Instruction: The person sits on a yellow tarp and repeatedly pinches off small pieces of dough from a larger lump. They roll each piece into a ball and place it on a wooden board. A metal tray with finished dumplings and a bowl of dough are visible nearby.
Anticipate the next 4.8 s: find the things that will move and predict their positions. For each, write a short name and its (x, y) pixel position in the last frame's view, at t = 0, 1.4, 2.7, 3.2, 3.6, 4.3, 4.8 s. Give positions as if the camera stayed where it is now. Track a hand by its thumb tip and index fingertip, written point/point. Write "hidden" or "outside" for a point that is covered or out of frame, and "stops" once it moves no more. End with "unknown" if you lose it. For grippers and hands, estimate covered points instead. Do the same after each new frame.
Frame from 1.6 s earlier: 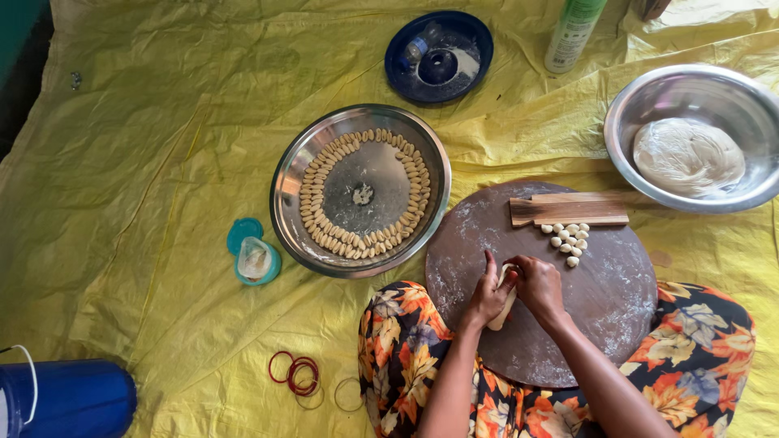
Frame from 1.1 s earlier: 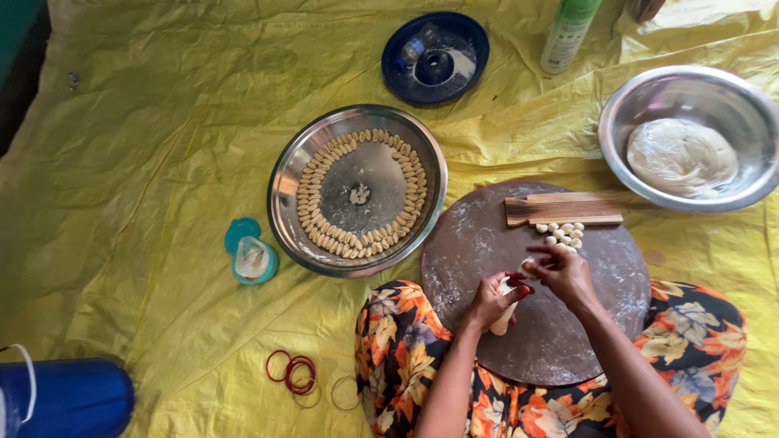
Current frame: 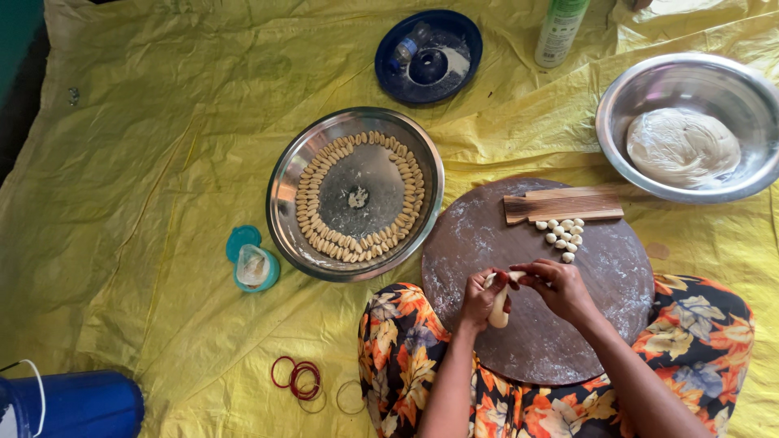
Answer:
small dough ball: (516, 276) (515, 291) (511, 270) (491, 262) (488, 261) (517, 283) (522, 284)
left hand: (504, 274)/(509, 277) (514, 288)/(514, 287) (512, 278)/(516, 278) (489, 265)/(498, 267) (486, 264)/(495, 261) (512, 283)/(513, 280) (517, 287)/(518, 286)
right hand: (522, 281)/(515, 267) (509, 300)/(502, 280) (521, 272)/(521, 264) (499, 276)/(494, 267) (501, 285)/(491, 271) (520, 287)/(519, 278) (525, 290)/(525, 273)

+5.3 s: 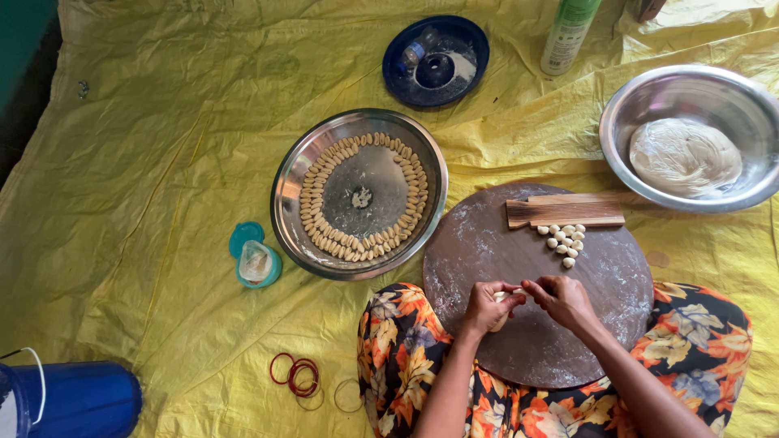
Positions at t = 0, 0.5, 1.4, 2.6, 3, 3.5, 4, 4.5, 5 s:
small dough ball: (519, 290) (522, 289) (595, 262) (576, 263) stops
small dough ball: hidden hidden hidden hidden hidden hidden (545, 274) (514, 285) (516, 288)
left hand: (524, 297)/(522, 291) (513, 286)/(516, 292) (507, 278)/(512, 286) (479, 276)/(486, 253) (487, 280)/(484, 252) (514, 286)/(481, 244) (522, 292)/(518, 276) (512, 289)/(513, 290) (507, 284)/(513, 292)
right hand: (525, 286)/(533, 292) (519, 291)/(517, 281) (589, 263)/(592, 251) (499, 301)/(501, 288) (505, 310)/(503, 294) (513, 281)/(510, 273) (541, 275)/(544, 274) (534, 292)/(526, 278) (516, 297)/(511, 280)

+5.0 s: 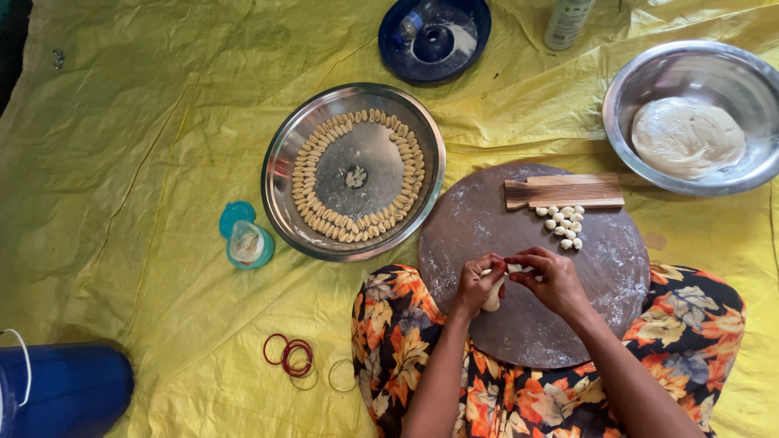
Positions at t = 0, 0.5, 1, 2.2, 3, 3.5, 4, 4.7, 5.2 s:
small dough ball: (514, 268) (519, 266) (513, 273) (516, 271) (518, 265) (516, 262) (496, 256) (513, 262) (513, 266)
left hand: (504, 264)/(510, 272) (507, 268)/(508, 258) (514, 276)/(511, 271) (515, 275)/(511, 272) (514, 272)/(514, 266) (512, 271)/(515, 265) (493, 258)/(497, 252) (508, 264)/(504, 244) (513, 270)/(512, 259)

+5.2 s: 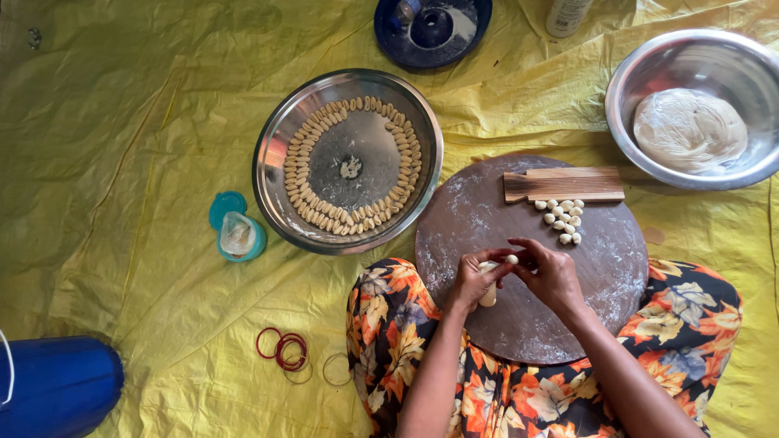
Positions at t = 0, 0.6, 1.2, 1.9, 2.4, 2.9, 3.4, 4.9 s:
elongated dough lump: (488, 286) (488, 270) (489, 284) (491, 281) (495, 272) (489, 268) (499, 270) (491, 280)
small dough ball: (511, 259) (511, 256) (508, 258) (509, 255) (516, 258) (517, 255) (523, 259) (571, 239)
left hand: (511, 264)/(510, 252) (508, 256)/(508, 253) (504, 256)/(506, 256) (502, 254)/(508, 258) (519, 260)/(512, 258) (514, 257)/(513, 257) (513, 253)/(508, 256) (467, 243)/(477, 212)
right hand: (514, 266)/(512, 241) (516, 259)/(518, 252) (512, 261)/(509, 246) (512, 270)/(508, 245) (524, 255)/(526, 260) (517, 262)/(516, 242) (532, 257)/(531, 271) (501, 272)/(503, 263)

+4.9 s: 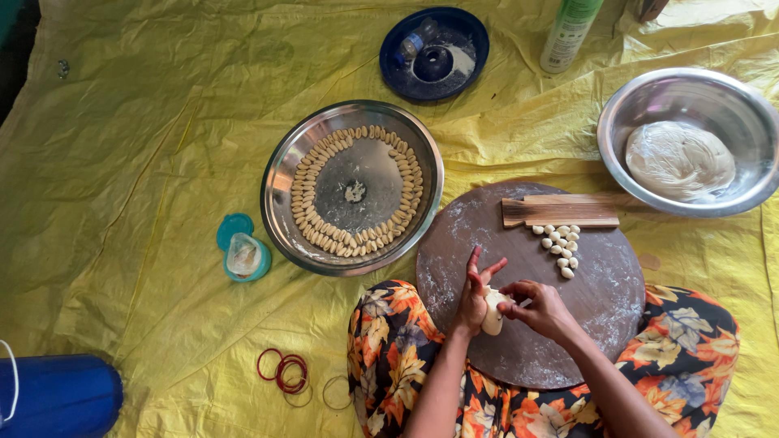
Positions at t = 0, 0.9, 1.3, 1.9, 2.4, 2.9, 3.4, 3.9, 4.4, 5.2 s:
elongated dough lump: (492, 311) (498, 329) (522, 321) (528, 326) (521, 312) stops
small dough ball: hidden hidden hidden (564, 277) (545, 282) (543, 289) (543, 285) (551, 295) (547, 289) (543, 295)
left hand: (467, 274)/(476, 245) (519, 308)/(497, 270) (514, 278)/(505, 260) (532, 290)/(513, 262) (540, 291)/(536, 277) (546, 293)/(541, 290) (545, 288)/(540, 289) (541, 291)/(538, 289) (548, 296)/(544, 289) (540, 295)/(541, 286)
right hand: (501, 304)/(502, 295) (556, 273)/(555, 269) (546, 297)/(542, 287) (568, 270)/(562, 268) (553, 290)/(547, 271) (551, 292)/(551, 272) (550, 294)/(552, 282) (558, 293)/(552, 285) (552, 297)/(548, 288) (552, 306)/(549, 287)

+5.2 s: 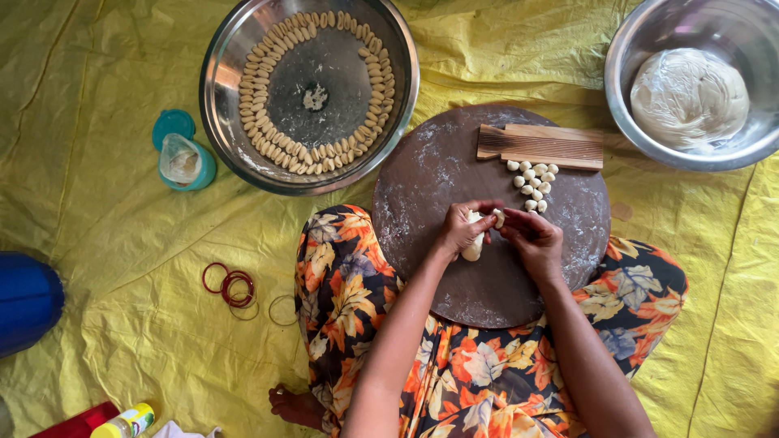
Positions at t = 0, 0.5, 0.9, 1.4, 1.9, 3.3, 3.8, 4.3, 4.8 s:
elongated dough lump: (472, 236) (472, 240) (475, 237) (477, 235) (474, 234) (472, 233) (472, 233) (473, 230) (443, 244)
small dough ball: (499, 218) (505, 218) (499, 215) (496, 213) (502, 213) (502, 215) (498, 212) (501, 218) (549, 197)
left hand: (495, 217)/(499, 207) (498, 228)/(506, 214) (502, 219)/(499, 210) (500, 215)/(496, 207) (500, 215)/(499, 210) (502, 219)/(504, 208) (501, 217)/(503, 209) (493, 226)/(504, 201) (424, 203)/(446, 192)
right hand: (504, 230)/(507, 210) (513, 219)/(512, 210) (510, 221)/(508, 212) (500, 224)/(496, 203) (509, 219)/(510, 212) (510, 220)/(510, 216) (510, 221)/(510, 214) (499, 226)/(505, 199) (550, 199)/(552, 187)

